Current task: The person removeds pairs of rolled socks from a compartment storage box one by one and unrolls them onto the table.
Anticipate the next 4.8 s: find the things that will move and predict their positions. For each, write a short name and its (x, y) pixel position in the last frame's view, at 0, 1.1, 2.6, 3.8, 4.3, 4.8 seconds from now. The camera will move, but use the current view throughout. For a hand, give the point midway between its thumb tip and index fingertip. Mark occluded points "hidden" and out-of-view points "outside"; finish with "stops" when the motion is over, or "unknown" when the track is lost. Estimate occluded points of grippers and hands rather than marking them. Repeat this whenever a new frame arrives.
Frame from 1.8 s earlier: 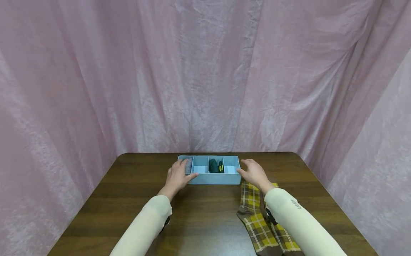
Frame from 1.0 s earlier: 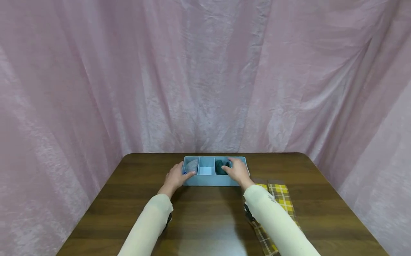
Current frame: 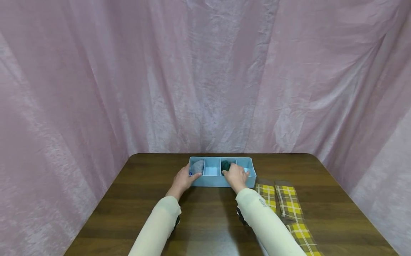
dark green sock: (225, 166) (225, 161) (225, 178) (227, 211) (227, 232) (224, 244)
left hand: (193, 167) (195, 167) (221, 172) (221, 203) (220, 224) (214, 235)
right hand: (224, 170) (226, 161) (226, 167) (227, 203) (228, 219) (223, 229)

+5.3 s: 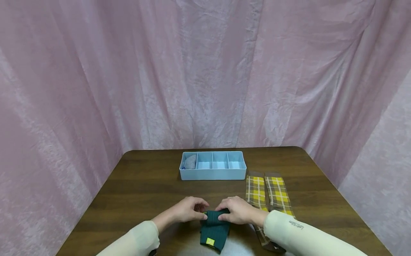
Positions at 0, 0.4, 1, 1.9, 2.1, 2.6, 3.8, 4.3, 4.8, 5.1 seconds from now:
dark green sock: (215, 229) (215, 227) (215, 226) (217, 222) (218, 221) (218, 220) (218, 215) (218, 214) (216, 213) (209, 210)
left hand: (206, 212) (205, 214) (205, 225) (205, 229) (205, 229) (205, 230) (204, 230) (205, 229) (201, 226) (188, 217)
right hand: (214, 215) (214, 211) (215, 208) (217, 200) (218, 197) (220, 196) (218, 188) (219, 189) (223, 192) (226, 195)

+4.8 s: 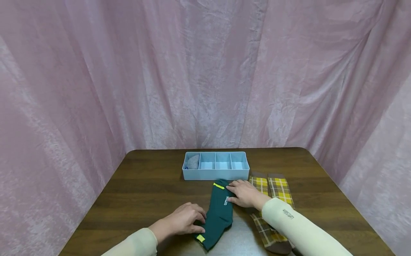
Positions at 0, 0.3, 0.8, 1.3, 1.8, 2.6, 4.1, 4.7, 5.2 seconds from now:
dark green sock: (218, 214) (212, 211) (209, 209) (209, 208) (209, 206) (206, 205) (211, 210) (215, 214) (221, 214)
left hand: (203, 227) (191, 218) (187, 208) (191, 215) (188, 209) (185, 194) (203, 200) (208, 203) (215, 202)
right hand: (225, 192) (229, 195) (230, 195) (226, 195) (227, 200) (227, 214) (223, 228) (221, 226) (224, 226)

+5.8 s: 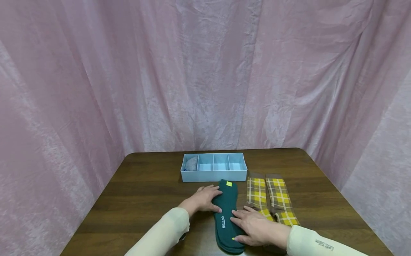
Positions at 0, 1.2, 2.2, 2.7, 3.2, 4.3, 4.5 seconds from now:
dark green sock: (227, 215) (228, 215) (227, 215) (222, 214) (217, 212) (208, 215) (206, 217)
left hand: (220, 201) (212, 200) (212, 197) (204, 198) (198, 199) (203, 214) (202, 216)
right hand: (229, 228) (237, 205) (233, 204) (231, 205) (230, 208) stops

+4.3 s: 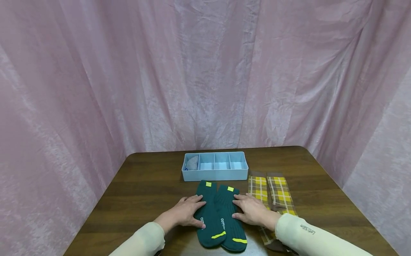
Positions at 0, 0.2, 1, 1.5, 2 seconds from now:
left hand: (204, 213) (204, 215) (208, 217) (201, 191) (192, 159)
right hand: (231, 209) (233, 208) (239, 207) (236, 176) (237, 161)

